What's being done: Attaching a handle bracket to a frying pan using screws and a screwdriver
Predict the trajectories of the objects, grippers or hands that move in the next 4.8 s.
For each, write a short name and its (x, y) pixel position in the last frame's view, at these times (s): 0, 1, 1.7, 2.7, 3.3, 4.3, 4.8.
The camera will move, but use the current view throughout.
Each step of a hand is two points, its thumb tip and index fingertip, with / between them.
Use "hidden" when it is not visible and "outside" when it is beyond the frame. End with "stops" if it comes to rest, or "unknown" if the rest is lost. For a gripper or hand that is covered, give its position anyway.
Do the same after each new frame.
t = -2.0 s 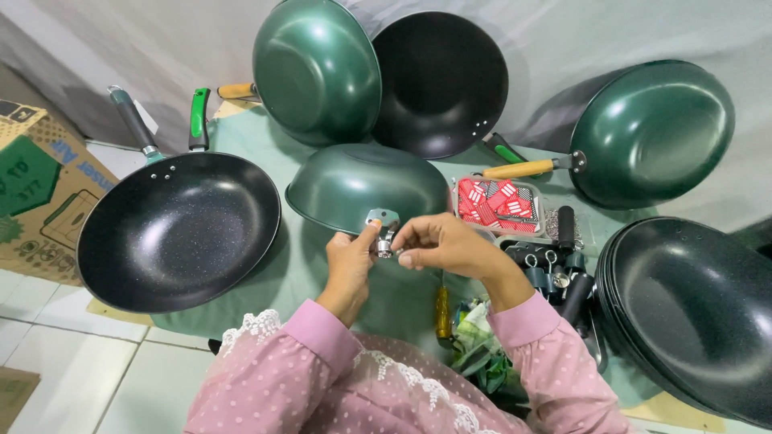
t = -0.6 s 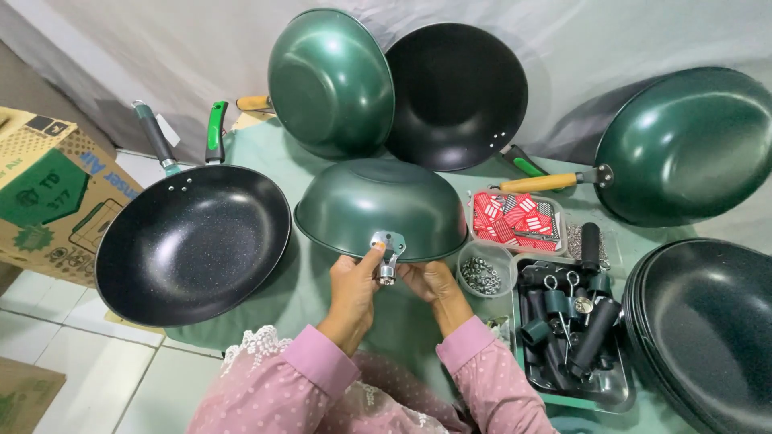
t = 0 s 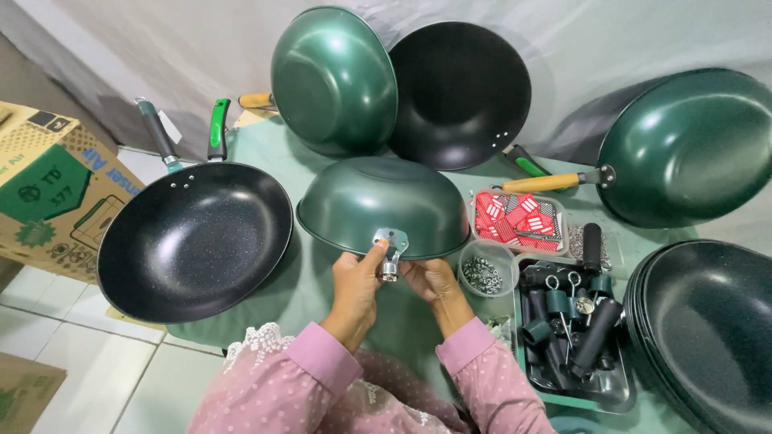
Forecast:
left hand: (385, 242)/(379, 244) (389, 237)/(380, 233) (386, 242)/(375, 238) (390, 243)/(380, 235) (392, 244)/(385, 244) stops
right hand: (403, 254)/(409, 230) (406, 259)/(420, 231) (397, 304)/(412, 314) (403, 241)/(404, 243) (410, 245)/(408, 249) (398, 250)/(401, 250) (400, 250)/(403, 250)

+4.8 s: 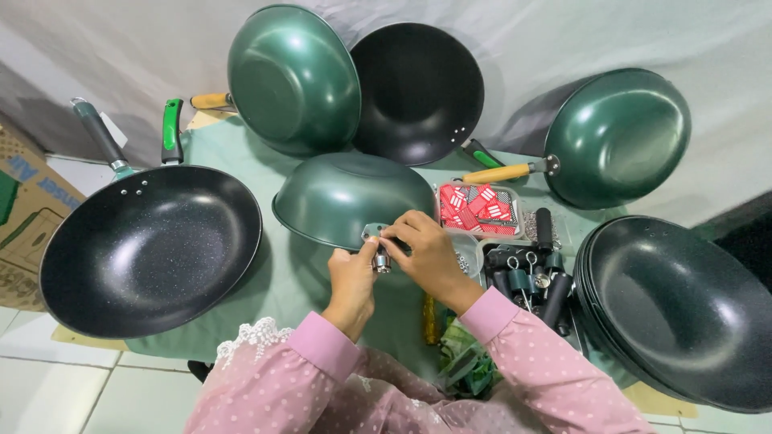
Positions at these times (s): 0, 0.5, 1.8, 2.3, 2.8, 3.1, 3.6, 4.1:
right hand: (383, 237)/(386, 238) (390, 232)/(387, 218) (510, 181)/(510, 172) (467, 253)/(466, 254) (464, 246)/(457, 243) (463, 251)/(459, 250) (458, 253)/(457, 255) (466, 217)/(468, 213)

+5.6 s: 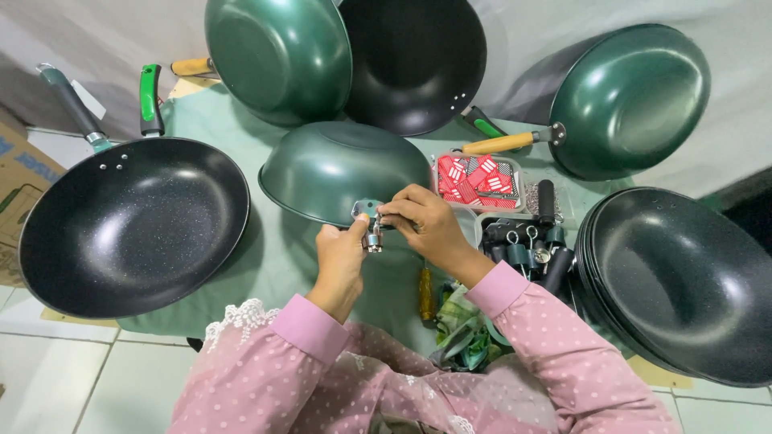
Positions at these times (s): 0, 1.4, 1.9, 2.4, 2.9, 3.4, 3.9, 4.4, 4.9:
small silver nut: (380, 215) (378, 215) (378, 215) (377, 214) (410, 181) (378, 215) (378, 215) (396, 196) (380, 215)
right hand: (380, 215)/(380, 211) (382, 217)/(380, 213) (383, 213)/(380, 213) (385, 210)/(379, 210) (411, 182)/(408, 176) (381, 214)/(382, 213) (380, 213)/(381, 211) (397, 198)/(395, 191) (381, 212)/(383, 212)

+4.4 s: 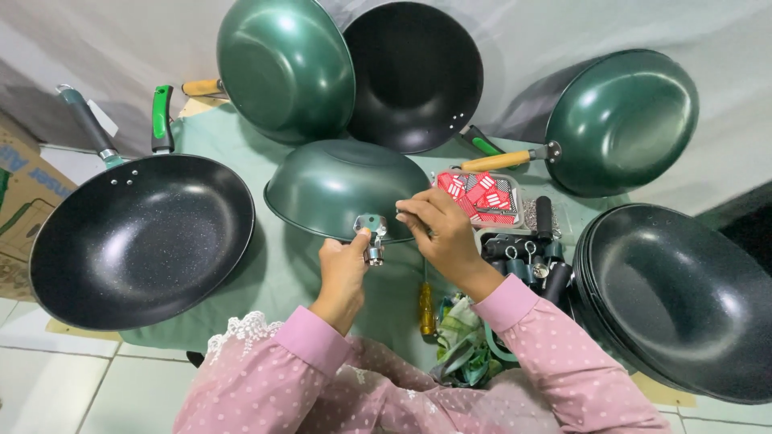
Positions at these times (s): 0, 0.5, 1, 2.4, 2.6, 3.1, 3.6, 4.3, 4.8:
small silver nut: (398, 211) (383, 229) (382, 227) (386, 222) (383, 225) (380, 227) (396, 222) (399, 213) (413, 202)
right hand: (399, 213)/(398, 206) (384, 226)/(385, 227) (385, 226)/(386, 225) (390, 224)/(390, 217) (389, 226)/(387, 221) (387, 225)/(383, 222) (397, 222)/(397, 217) (400, 214)/(400, 209) (412, 203)/(412, 198)

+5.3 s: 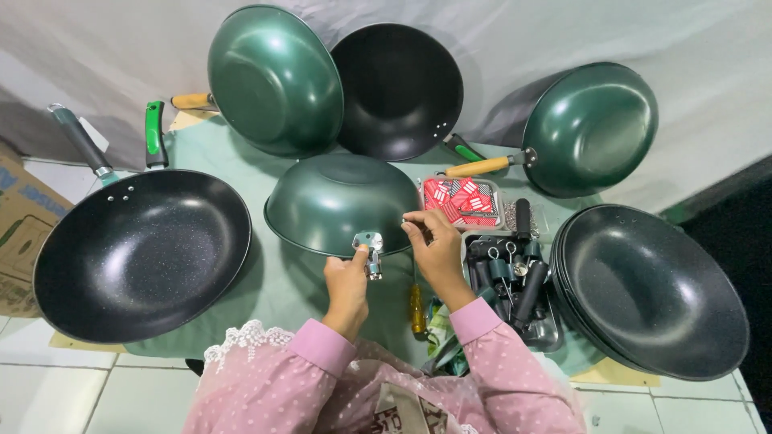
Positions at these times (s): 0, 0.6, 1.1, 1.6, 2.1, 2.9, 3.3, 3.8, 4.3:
small silver nut: (404, 222) (383, 236) (377, 240) (376, 242) (377, 244) (390, 233) (377, 238) stops
right hand: (404, 223)/(403, 219) (385, 235)/(385, 232) (377, 243)/(377, 238) (378, 242)/(379, 239) (376, 244)/(382, 241) (390, 234)/(389, 228) (380, 240)/(379, 234) stops

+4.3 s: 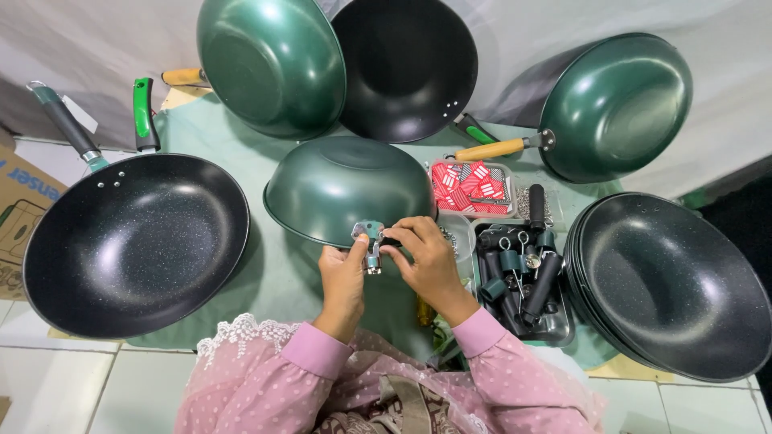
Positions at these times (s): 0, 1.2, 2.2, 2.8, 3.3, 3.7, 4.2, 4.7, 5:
small silver nut: (381, 240) (388, 233) (397, 227) (382, 239) (382, 237) (381, 237) (397, 224) (380, 237) (380, 239)
right hand: (381, 243)/(386, 234) (390, 234)/(388, 228) (397, 229)/(396, 223) (378, 239)/(388, 237) (382, 241)/(382, 232) (382, 237)/(382, 234) (396, 227)/(397, 222) (386, 237)/(380, 234) (384, 238)/(380, 236)

